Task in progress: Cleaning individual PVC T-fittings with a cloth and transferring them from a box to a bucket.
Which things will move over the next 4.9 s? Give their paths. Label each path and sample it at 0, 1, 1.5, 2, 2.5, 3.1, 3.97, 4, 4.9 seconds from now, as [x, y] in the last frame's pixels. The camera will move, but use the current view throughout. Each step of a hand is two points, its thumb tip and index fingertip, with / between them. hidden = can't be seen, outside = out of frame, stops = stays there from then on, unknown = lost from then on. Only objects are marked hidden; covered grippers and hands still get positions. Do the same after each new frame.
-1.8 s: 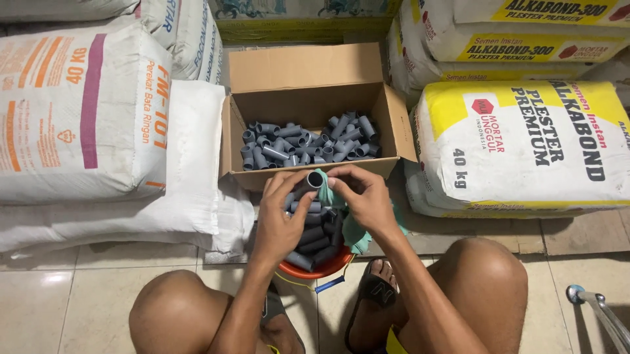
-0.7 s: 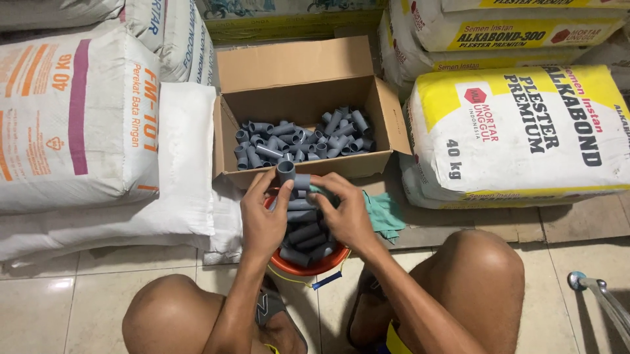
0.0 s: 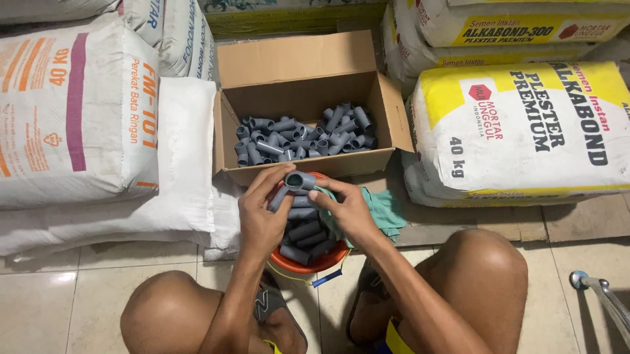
green cloth: [374, 211] [370, 208] [349, 194] [375, 210] [368, 209] [374, 206] [342, 212] [342, 212] [379, 210]
gray PVC T-fitting: [299, 183] [292, 171] [299, 178] [289, 189] [284, 180] [292, 181] [293, 186] [290, 185] [295, 190]
left hand: [294, 191]/[295, 167] [298, 196]/[286, 159] [301, 187]/[302, 167] [294, 189]/[293, 179] [286, 177]/[273, 162] [296, 182]/[290, 171] [298, 193]/[283, 165] [297, 192]/[278, 160] [297, 200]/[297, 179]
right hand: [312, 197]/[308, 185] [315, 189]/[309, 181] [323, 176]/[325, 163] [314, 192]/[309, 186] [307, 200]/[307, 184] [310, 192]/[314, 175] [323, 200]/[316, 197] [326, 201]/[317, 200] [316, 195]/[311, 179]

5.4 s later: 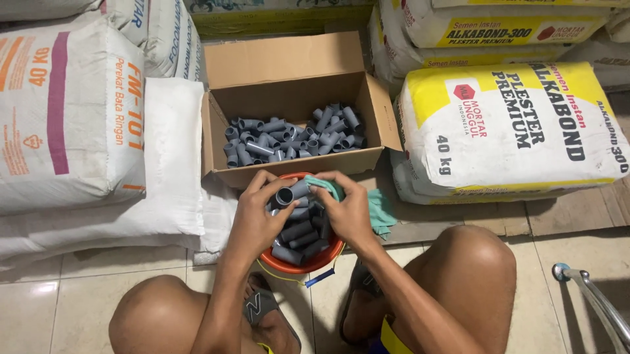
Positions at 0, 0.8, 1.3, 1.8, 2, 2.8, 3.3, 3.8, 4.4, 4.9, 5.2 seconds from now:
green cloth: [368, 206] [369, 208] [353, 184] [367, 202] [363, 204] [356, 208] [370, 208] [377, 208] [370, 208] [344, 209] [365, 201]
gray PVC T-fitting: [291, 194] [291, 193] [270, 179] [287, 182] [284, 186] [288, 177] [292, 188] [292, 176] [294, 188] [305, 185] [290, 182]
left hand: [294, 204]/[298, 183] [299, 204]/[302, 182] [258, 196]/[270, 174] [302, 192]/[296, 171] [295, 191]/[293, 171] [304, 184]/[288, 164] [307, 187]/[297, 176] [309, 195]/[290, 163] [294, 222]/[295, 163] [312, 217]/[295, 161] [295, 206]/[280, 161]
right hand: [314, 192]/[312, 179] [312, 207]/[308, 188] [351, 172]/[347, 163] [322, 178]/[316, 166] [303, 193]/[303, 182] [297, 210]/[293, 201] [316, 193]/[303, 176] [320, 185]/[307, 170] [307, 207]/[294, 199] [319, 185]/[312, 176] [315, 189]/[309, 183]

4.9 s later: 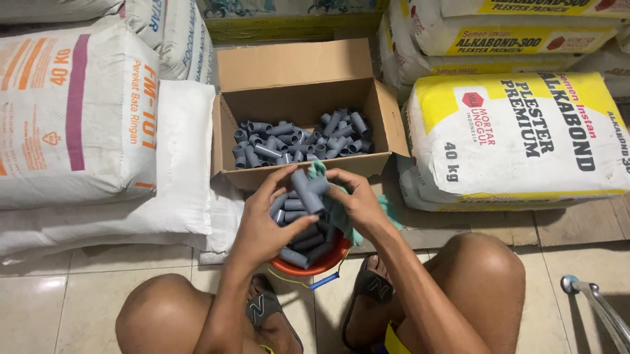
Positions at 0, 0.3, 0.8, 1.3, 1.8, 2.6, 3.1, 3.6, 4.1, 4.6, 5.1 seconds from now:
green cloth: [346, 214] [366, 207] [357, 212] [379, 191] [360, 210] [365, 206] [364, 207] [371, 204] [349, 208] [367, 216] [366, 216]
gray PVC T-fitting: [308, 191] [293, 187] [307, 185] [289, 217] [311, 212] [316, 208] [314, 210] [265, 202] [272, 240] [274, 244] [280, 243]
left hand: [315, 222]/[299, 166] [298, 211]/[284, 167] [312, 216]/[292, 161] [294, 236]/[292, 204] [317, 228]/[317, 197] [322, 225]/[320, 193] [330, 223]/[322, 194] [274, 225]/[256, 185] [273, 263]/[261, 228] [283, 260]/[267, 237] [288, 252]/[279, 229]
right hand: [322, 191]/[315, 182] [318, 195]/[312, 189] [327, 194]/[318, 189] [402, 146]/[403, 128] [353, 181]/[345, 168] [362, 168]/[356, 154] [362, 168]/[357, 154] [380, 167]/[377, 155] [346, 198]/[339, 186] [311, 237]/[309, 227] [310, 236]/[309, 227]

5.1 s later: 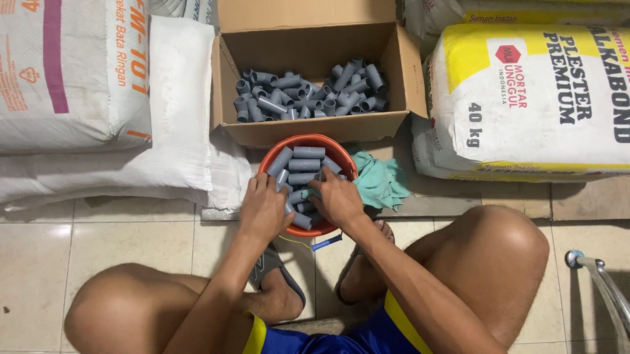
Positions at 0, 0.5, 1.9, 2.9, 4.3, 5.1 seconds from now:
green cloth: [376, 182] [349, 161] [386, 169] [352, 162] [373, 164] [368, 161]
gray PVC T-fitting: hidden hidden [258, 79] [314, 153] [318, 185] [316, 204]
left hand: [291, 214]/[283, 190] [272, 208]/[280, 182] [263, 107]/[273, 95] [319, 189]/[313, 140] [329, 221]/[335, 165] [316, 238]/[337, 188]
right hand: [315, 199]/[314, 189] [341, 156]/[343, 146] [408, 120]/[410, 115] [337, 161]/[338, 149] [413, 130]/[419, 119] [395, 123]/[373, 146]

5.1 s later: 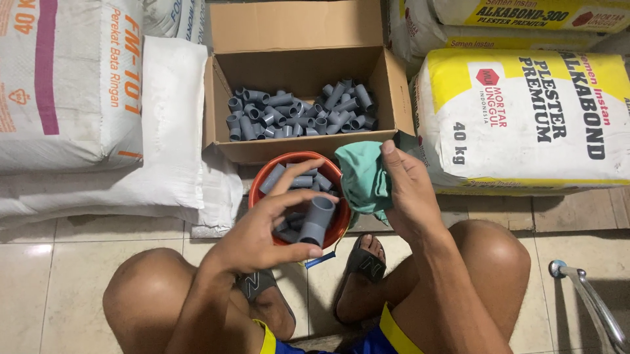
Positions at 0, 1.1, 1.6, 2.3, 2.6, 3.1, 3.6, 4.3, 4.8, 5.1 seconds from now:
green cloth: [364, 179] [335, 191] [332, 187] [367, 188] [372, 189] [367, 188] [367, 194] [364, 192] [333, 190] [334, 189]
gray PVC T-fitting: [316, 222] [299, 194] [288, 186] [308, 181] [308, 182] [306, 172] [307, 172] [309, 177] [311, 173] [312, 179]
left hand: [317, 256]/[336, 206] [292, 228]/[317, 167] [282, 218]/[303, 156] [322, 208]/[306, 164] [324, 204]/[310, 162] [321, 206]/[304, 164] [324, 194]/[312, 153] [319, 197]/[307, 156] [327, 193]/[310, 153] [328, 202]/[312, 162]
right hand: [390, 143]/[369, 165] [326, 210]/[319, 158] [311, 195]/[317, 168] [331, 187]/[321, 164] [335, 181]/[320, 169] [326, 200]/[317, 195] [324, 190]/[315, 180] [326, 182]/[309, 173] [328, 177]/[325, 161] [329, 175]/[320, 171]

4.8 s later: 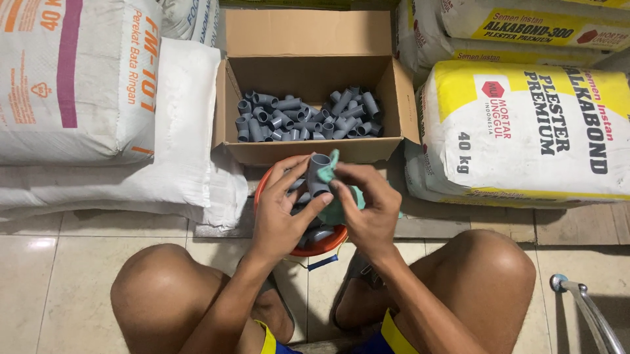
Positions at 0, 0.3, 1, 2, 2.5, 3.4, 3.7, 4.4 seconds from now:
green cloth: [340, 195] [340, 193] [355, 202] [369, 199] [369, 201] [367, 203] [360, 200] [354, 197]
gray PVC T-fitting: [318, 177] [319, 183] [318, 179] [312, 179] [310, 171] [299, 156] [305, 154] [310, 159]
left hand: [333, 197]/[317, 157] [334, 206]/[319, 166] [334, 199]/[318, 160] [325, 206]/[312, 161] [325, 189]/[309, 154] [310, 169]/[296, 143] [317, 170]/[303, 141] [312, 176]/[304, 145]
right hand: [335, 181]/[333, 165] [336, 179]/[327, 175] [331, 188]/[322, 182] [326, 193]/[316, 186] [326, 190]/[318, 176] [316, 167]/[311, 158] [320, 166]/[317, 155] [328, 158]/[325, 149]

